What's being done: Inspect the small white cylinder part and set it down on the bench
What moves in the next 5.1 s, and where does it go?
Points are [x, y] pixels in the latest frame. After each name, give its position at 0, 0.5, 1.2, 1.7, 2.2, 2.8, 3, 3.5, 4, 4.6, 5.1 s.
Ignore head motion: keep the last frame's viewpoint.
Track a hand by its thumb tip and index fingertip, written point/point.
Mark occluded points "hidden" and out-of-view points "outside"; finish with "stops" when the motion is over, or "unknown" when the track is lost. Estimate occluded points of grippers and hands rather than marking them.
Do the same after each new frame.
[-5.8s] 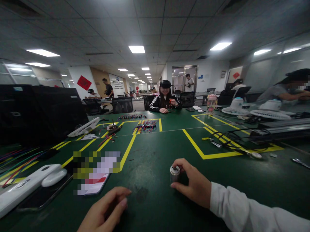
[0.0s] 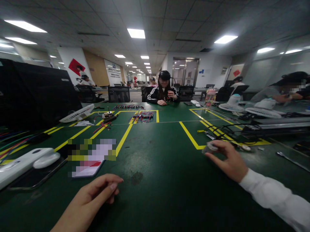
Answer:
small metal cylinder with white end cap: [210, 150] [168, 157] [169, 155] [173, 155] [221, 148] [259, 157] [259, 157] [259, 157] [259, 157] [261, 157] [176, 165]
left hand: [117, 184]/[122, 183] [119, 181]/[124, 181] [170, 151]/[170, 147] [162, 157]/[162, 153] [130, 165]/[137, 164] [116, 173]/[122, 173] [112, 176]/[119, 174] [116, 173]/[122, 174] stops
right hand: [209, 155]/[212, 143] [167, 166]/[168, 149] [168, 165]/[167, 153] [172, 162]/[171, 152] [217, 151]/[221, 141] [190, 159]/[187, 151] [162, 164]/[161, 163] [258, 144]/[260, 143] [263, 149]/[267, 149] [260, 158]/[269, 150] [178, 171]/[178, 158]

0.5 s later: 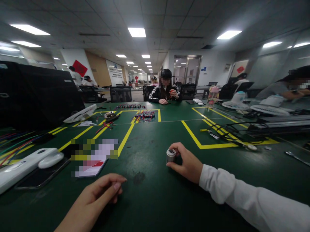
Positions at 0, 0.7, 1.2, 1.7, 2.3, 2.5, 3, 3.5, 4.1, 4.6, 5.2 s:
small metal cylinder with white end cap: [171, 157] [172, 155] [176, 154] [225, 147] [267, 156] [267, 156] [267, 156] [267, 156] [269, 156] [179, 165] [168, 166]
left hand: [121, 181]/[126, 181] [173, 151]/[172, 146] [164, 157]/[165, 153] [132, 165]/[139, 164] [118, 173]/[124, 173] [115, 176]/[122, 174] [118, 173]/[124, 174] [117, 176]/[122, 175] [117, 176]/[123, 176] [117, 174]/[123, 175] [168, 167]/[167, 158]
right hand: [170, 166]/[171, 148] [170, 164]/[169, 152] [175, 162]/[173, 151] [221, 151]/[225, 140] [193, 159]/[190, 150] [164, 164]/[164, 163] [266, 142]/[267, 141] [272, 148]/[275, 148] [268, 157]/[277, 148] [181, 171]/[180, 157] [170, 179]/[168, 156]

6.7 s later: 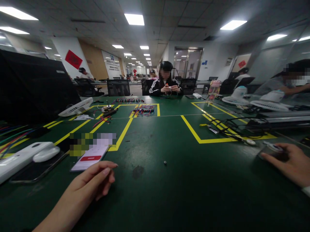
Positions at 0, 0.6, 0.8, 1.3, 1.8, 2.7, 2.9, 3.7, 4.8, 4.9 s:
small metal cylinder with white end cap: [268, 153] [268, 152] [268, 152] [268, 152] [268, 152] [172, 158] [171, 159] [173, 159] [222, 150] [239, 149]
tiny metal gear: [165, 162] hidden hidden hidden hidden hidden [171, 156] hidden [167, 165] [167, 165]
right hand: [264, 154]/[274, 147] [165, 166]/[163, 163] [183, 154]/[181, 153] [273, 145]/[274, 144] [271, 146]/[271, 145] [175, 168]/[172, 158] [173, 172]/[173, 149] [173, 170]/[174, 153] [221, 153]/[222, 141] [238, 151]/[239, 140]

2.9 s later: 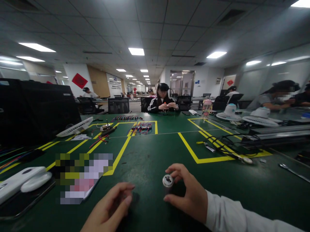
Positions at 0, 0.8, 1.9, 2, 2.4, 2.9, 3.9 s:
small metal cylinder with white end cap: [168, 184] [169, 184] [218, 171] [235, 169] [262, 172] stops
tiny metal gear: [168, 180] hidden [163, 192] [163, 192] [163, 192] hidden hidden
left hand: [138, 193]/[141, 185] [169, 178]/[171, 179] [129, 198]/[134, 199] [117, 203]/[123, 203] [114, 206]/[117, 208] stops
right hand: [169, 200]/[169, 172] [170, 197]/[170, 176] [218, 175]/[217, 161] [234, 171]/[234, 160] [249, 172]/[256, 158] [165, 189]/[163, 189] [263, 164]/[266, 163]

